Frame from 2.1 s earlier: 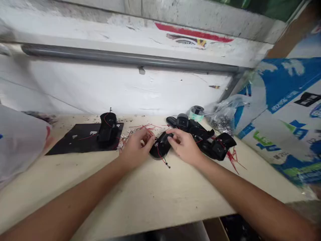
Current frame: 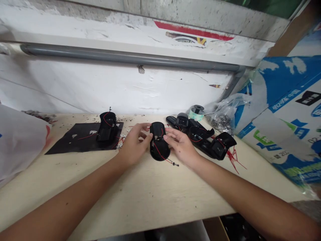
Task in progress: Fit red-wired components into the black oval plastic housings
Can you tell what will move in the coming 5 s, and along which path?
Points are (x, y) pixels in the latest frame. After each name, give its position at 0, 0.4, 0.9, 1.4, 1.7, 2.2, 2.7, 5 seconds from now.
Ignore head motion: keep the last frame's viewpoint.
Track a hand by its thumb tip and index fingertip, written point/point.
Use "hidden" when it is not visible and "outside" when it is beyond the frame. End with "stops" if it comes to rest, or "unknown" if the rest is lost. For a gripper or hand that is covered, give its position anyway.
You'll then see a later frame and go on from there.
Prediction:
black oval plastic housing with red wires: (159, 142) (157, 143) (156, 146) (157, 148) (157, 147) (158, 151) (157, 152) hidden
left hand: (153, 134)/(152, 125) (159, 137)/(155, 129) (159, 141)/(153, 131) (160, 142)/(154, 132) (159, 140)/(156, 132) (161, 144)/(158, 133) (161, 144)/(158, 134) (129, 127)/(127, 117)
right hand: (163, 136)/(163, 130) (161, 138)/(161, 132) (159, 141)/(157, 136) (159, 143)/(158, 140) (160, 141)/(157, 138) (160, 145)/(157, 141) (160, 146)/(158, 142) unknown

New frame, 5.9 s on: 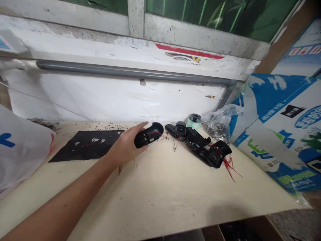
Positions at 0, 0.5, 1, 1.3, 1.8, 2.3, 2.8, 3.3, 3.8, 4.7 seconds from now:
black oval plastic housing with red wires: (149, 135) (163, 150) (163, 154) (164, 147) (158, 155) (159, 160) (157, 158) (156, 161) (154, 163) (152, 164)
left hand: (144, 144)/(146, 122) (155, 154)/(165, 140) (153, 149)/(164, 136) (149, 141)/(150, 128) (152, 144)/(155, 132) (154, 148)/(159, 139) (156, 145)/(159, 144) (157, 148)/(159, 148) (157, 148)/(160, 150) (156, 149)/(158, 152)

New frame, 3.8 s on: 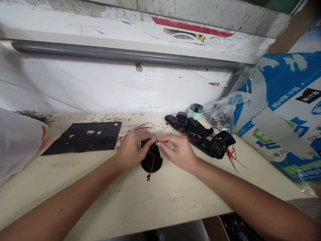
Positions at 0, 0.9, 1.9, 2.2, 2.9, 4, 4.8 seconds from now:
right hand: (159, 143)/(156, 143) (159, 144)/(156, 147) stops

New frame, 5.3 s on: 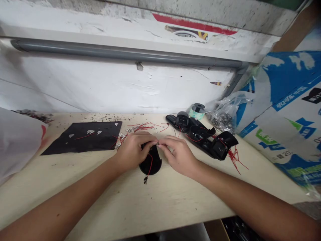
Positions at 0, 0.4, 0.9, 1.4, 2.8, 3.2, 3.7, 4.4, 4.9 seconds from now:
right hand: (161, 145)/(156, 149) (161, 145)/(156, 149) (161, 145)/(156, 149) (160, 144)/(157, 145) (161, 142)/(156, 145) (161, 143)/(156, 147) (161, 143)/(163, 153) stops

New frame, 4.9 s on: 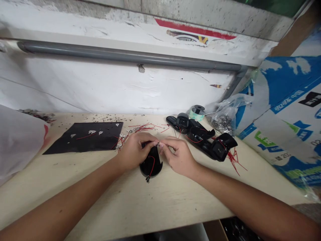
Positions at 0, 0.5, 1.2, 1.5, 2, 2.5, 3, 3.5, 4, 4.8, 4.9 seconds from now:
black oval plastic housing with red wires: (150, 159) (151, 158) (152, 159) (152, 159) (152, 159) (152, 158) (154, 156) (163, 149) stops
left hand: (157, 142)/(160, 146) (157, 141)/(160, 145) (158, 141)/(158, 145) (158, 142)/(159, 146) (157, 143)/(160, 148) (156, 141)/(159, 144) (157, 140)/(160, 141) (157, 140)/(162, 136) (160, 141)/(162, 139) (158, 143)/(161, 144) (159, 144)/(162, 146)
right hand: (161, 143)/(164, 155) (161, 143)/(162, 153) (162, 143)/(158, 149) (162, 144)/(161, 153) (164, 148)/(160, 155) (162, 142)/(159, 147) (160, 150)/(157, 138) (166, 143)/(164, 128) (166, 142)/(163, 129) stops

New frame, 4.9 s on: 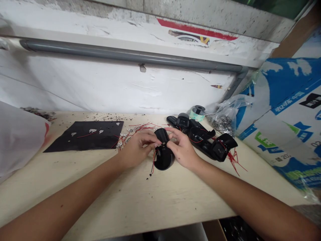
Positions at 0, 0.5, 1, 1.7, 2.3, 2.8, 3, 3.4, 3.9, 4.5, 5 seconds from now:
black oval plastic housing with red wires: (163, 149) (162, 151) (162, 152) (162, 153) (161, 152) (162, 143) (163, 143) (164, 146) (162, 149) (162, 153) (161, 153)
left hand: (160, 143)/(162, 145) (159, 144)/(162, 147) (159, 145)/(162, 146) (158, 148)/(160, 150) (156, 148)/(158, 154) (153, 129)/(153, 125) (156, 133)/(159, 135) (156, 138)/(157, 138) (156, 142)/(160, 138) (158, 149)/(163, 141) (158, 149)/(164, 141)
right hand: (166, 143)/(163, 130) (165, 144)/(161, 132) (165, 144)/(161, 133) (165, 145)/(161, 133) (164, 146)/(161, 133) (166, 140)/(165, 126) (166, 139)/(165, 127) (162, 139)/(159, 132) (159, 143)/(157, 132) (159, 146)/(159, 134) (158, 146)/(159, 136)

